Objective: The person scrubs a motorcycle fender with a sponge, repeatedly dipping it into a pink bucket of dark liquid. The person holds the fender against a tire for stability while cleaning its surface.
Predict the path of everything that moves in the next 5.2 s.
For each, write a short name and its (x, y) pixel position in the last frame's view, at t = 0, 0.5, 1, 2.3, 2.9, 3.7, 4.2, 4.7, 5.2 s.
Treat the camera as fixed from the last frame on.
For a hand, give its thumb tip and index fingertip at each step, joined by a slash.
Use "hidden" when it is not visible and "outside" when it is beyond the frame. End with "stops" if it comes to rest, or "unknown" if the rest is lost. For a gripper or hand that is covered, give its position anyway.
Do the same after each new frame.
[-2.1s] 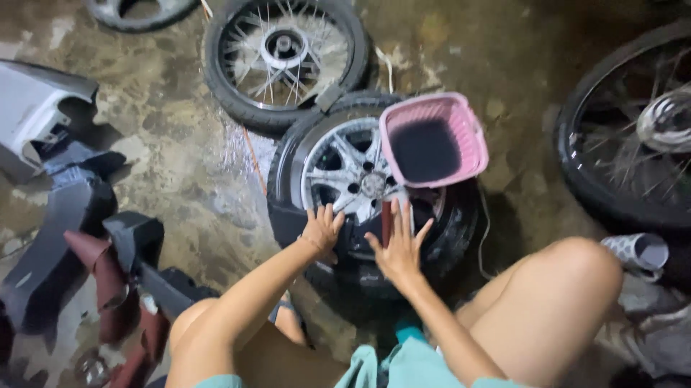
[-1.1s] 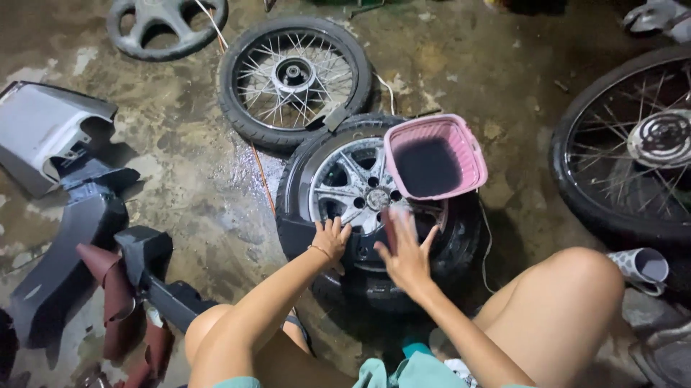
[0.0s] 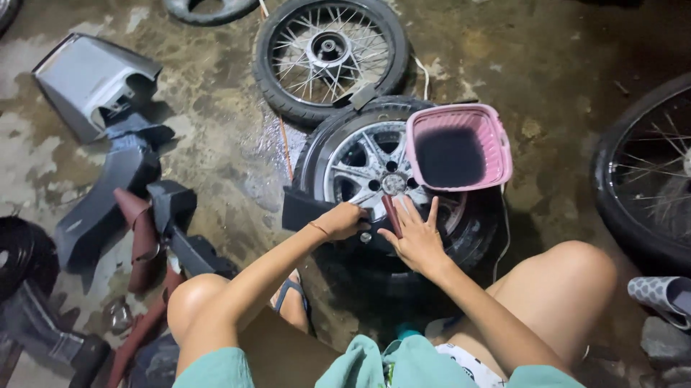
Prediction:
black plastic motorcycle fender: (365, 231) (370, 243) (357, 258) (369, 226) (370, 221) (376, 228) (372, 228) (366, 223) (367, 224)
folded red and grey sandpaper: (396, 213) (388, 207) (418, 202) (420, 199) (444, 164) (457, 175) (442, 183) (385, 226) (387, 215)
left hand: (372, 226)/(367, 223) (376, 237)/(372, 232) (358, 250)/(355, 244) (360, 224)/(355, 227) (361, 223)/(357, 226) (367, 226)/(363, 226) (362, 222)/(361, 224) (366, 221)/(358, 232) (365, 223)/(357, 233)
right hand: (377, 232)/(392, 207) (374, 222)/(385, 200) (402, 212)/(410, 202) (410, 206)/(418, 193) (435, 169)/(441, 169) (451, 178)/(453, 183) (430, 191)/(434, 182) (364, 248)/(380, 220) (371, 230)/(385, 205)

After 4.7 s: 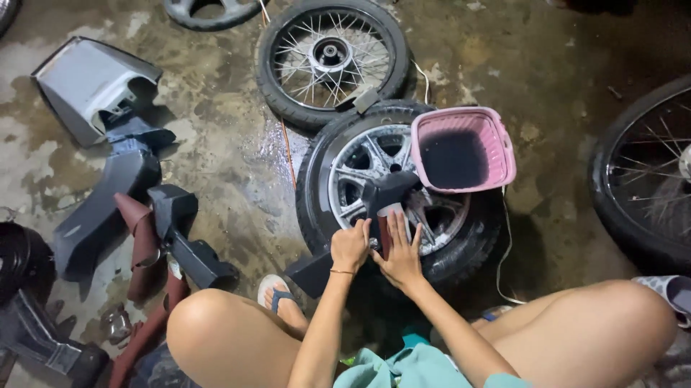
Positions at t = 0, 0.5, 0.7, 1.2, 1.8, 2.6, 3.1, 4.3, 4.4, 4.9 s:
folded red and grey sandpaper: (390, 225) (391, 214) (395, 231) (396, 249) (392, 200) (390, 227) (386, 249) (374, 237) (374, 224) (378, 235)
left hand: (370, 221)/(362, 232) (370, 223)/(361, 233) (370, 223)/(362, 234) (370, 223)/(362, 233) (369, 222)/(362, 228) (369, 222)/(358, 235) (367, 220)/(357, 235) (362, 211)/(354, 226) stops
right hand: (369, 247)/(385, 220) (376, 230)/(389, 205) (377, 247)/(392, 221) (371, 268)/(390, 239) (379, 211)/(393, 187) (372, 238)/(390, 216) (367, 260)/(380, 236) (360, 254)/(370, 230) (358, 241)/(370, 218) (358, 250)/(375, 225)

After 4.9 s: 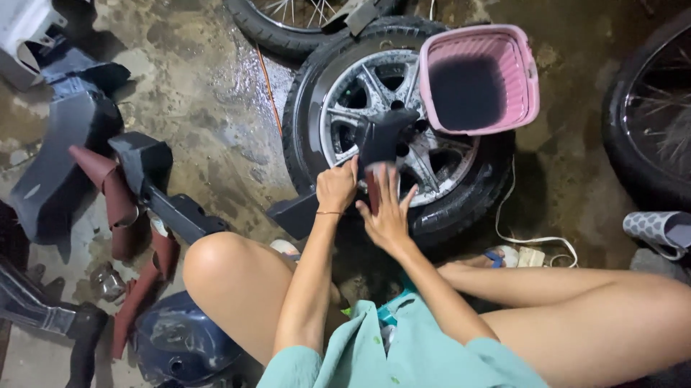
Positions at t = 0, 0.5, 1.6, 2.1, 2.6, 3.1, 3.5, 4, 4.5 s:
folded red and grey sandpaper: (379, 184) (376, 185) (377, 194) (373, 160) (373, 122) (413, 175) (386, 160) (385, 157) (379, 160)
right hand: (357, 202)/(374, 173) (354, 203)/(372, 173) (362, 207)/(376, 178) (360, 174)/(370, 147) (359, 130)/(370, 106) (402, 193)/(411, 175) (372, 189)/(376, 154) (357, 188)/(371, 153) (358, 184)/(363, 156)

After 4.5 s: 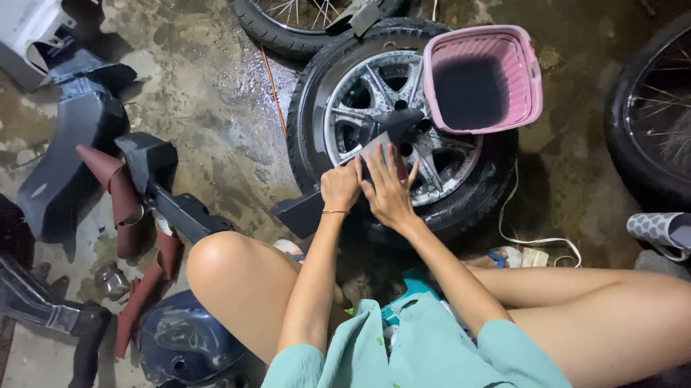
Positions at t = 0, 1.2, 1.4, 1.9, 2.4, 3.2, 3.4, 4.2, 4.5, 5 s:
folded red and grey sandpaper: (382, 157) (398, 149) (383, 146) (385, 137) (383, 136) (382, 137) (389, 151) (385, 166) (396, 174) (383, 149)
right hand: (361, 181)/(366, 153) (404, 175)/(395, 162) (387, 175)/(379, 167) (377, 161)/(368, 146) (367, 179)/(364, 141) (366, 159)/(359, 137) (373, 173)/(369, 153) (397, 194)/(375, 176) (398, 201)/(380, 181) (364, 184)/(364, 144)

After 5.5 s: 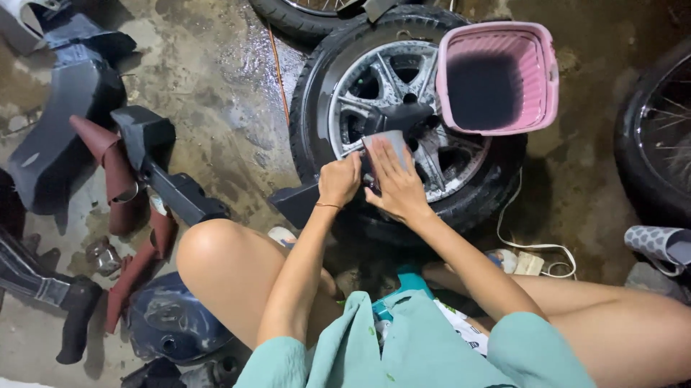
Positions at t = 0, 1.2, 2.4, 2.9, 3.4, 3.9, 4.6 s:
folded red and grey sandpaper: (387, 152) (386, 179) (389, 169) (402, 125) (395, 101) (390, 204) (477, 86)
left hand: (359, 156)/(352, 167) (352, 159)/(347, 129) stops
right hand: (364, 186)/(368, 147) (368, 203)/(366, 175) (365, 183)/(374, 157) (377, 134)/(393, 107) (377, 103)/(385, 83) (388, 215)/(385, 192) (471, 88)/(485, 91)

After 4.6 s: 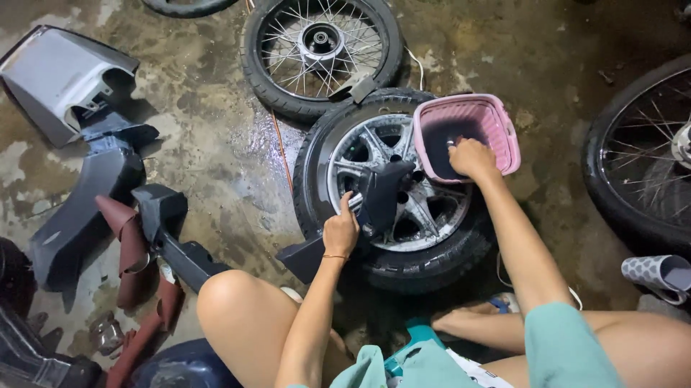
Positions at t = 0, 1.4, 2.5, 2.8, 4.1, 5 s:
folded red and grey sandpaper: (452, 145) (398, 173) (393, 191) (381, 210) (384, 194) (382, 178)
right hand: (447, 147)/(460, 149) (385, 189)/(383, 165) (366, 203)/(384, 175) (364, 226)/(365, 200) (370, 210)/(366, 187) (366, 188)/(371, 165)

